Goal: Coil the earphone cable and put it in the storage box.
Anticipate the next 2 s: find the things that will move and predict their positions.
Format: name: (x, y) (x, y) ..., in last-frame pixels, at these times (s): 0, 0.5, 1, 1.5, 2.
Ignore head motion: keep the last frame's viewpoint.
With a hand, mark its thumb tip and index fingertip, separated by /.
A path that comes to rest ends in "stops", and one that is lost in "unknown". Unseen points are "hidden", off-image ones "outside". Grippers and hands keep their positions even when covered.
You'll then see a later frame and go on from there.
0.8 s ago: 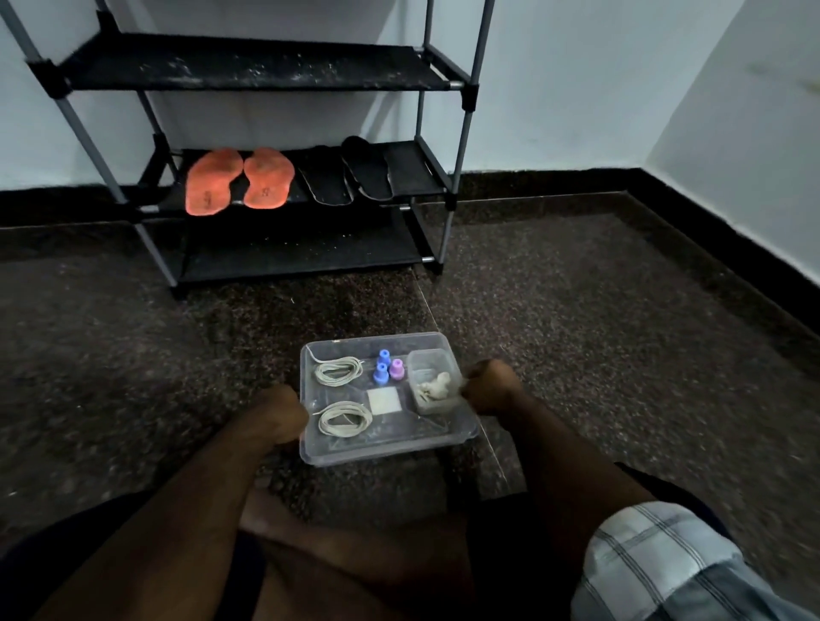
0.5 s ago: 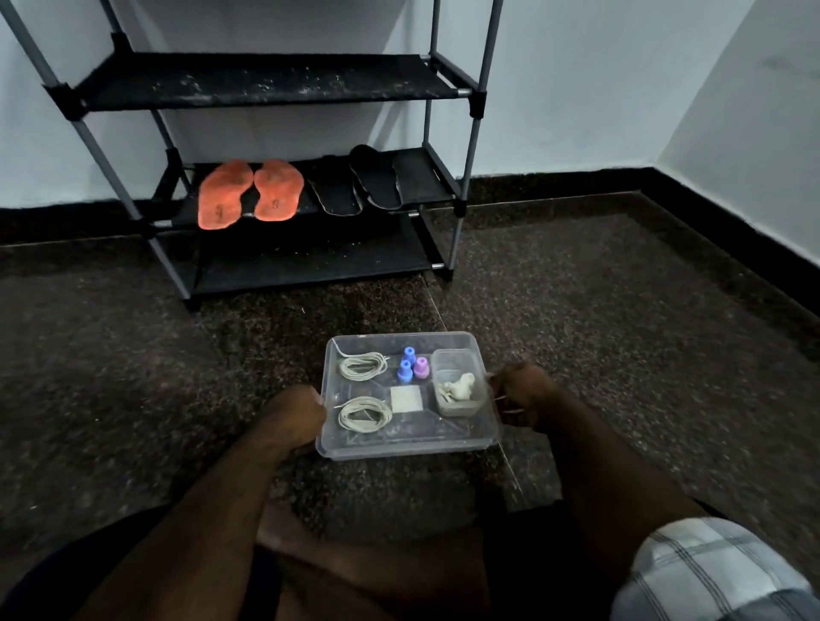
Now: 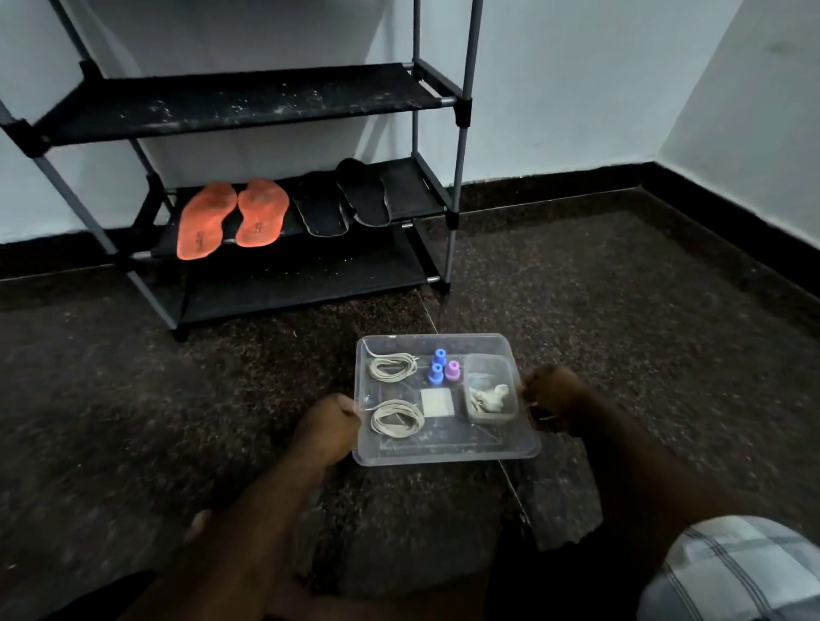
clear plastic storage box with coiled cables and small items: (442, 398) (463, 368) (440, 349) (443, 337) (452, 325)
left hand: (354, 419)/(361, 416) (389, 391)/(394, 388) (372, 383)/(380, 378) (380, 369)/(383, 362) (392, 355)/(393, 347)
right hand: (527, 392)/(520, 395) (529, 356)/(529, 360) (504, 348)/(505, 347) (521, 349)/(507, 336) (525, 338)/(517, 324)

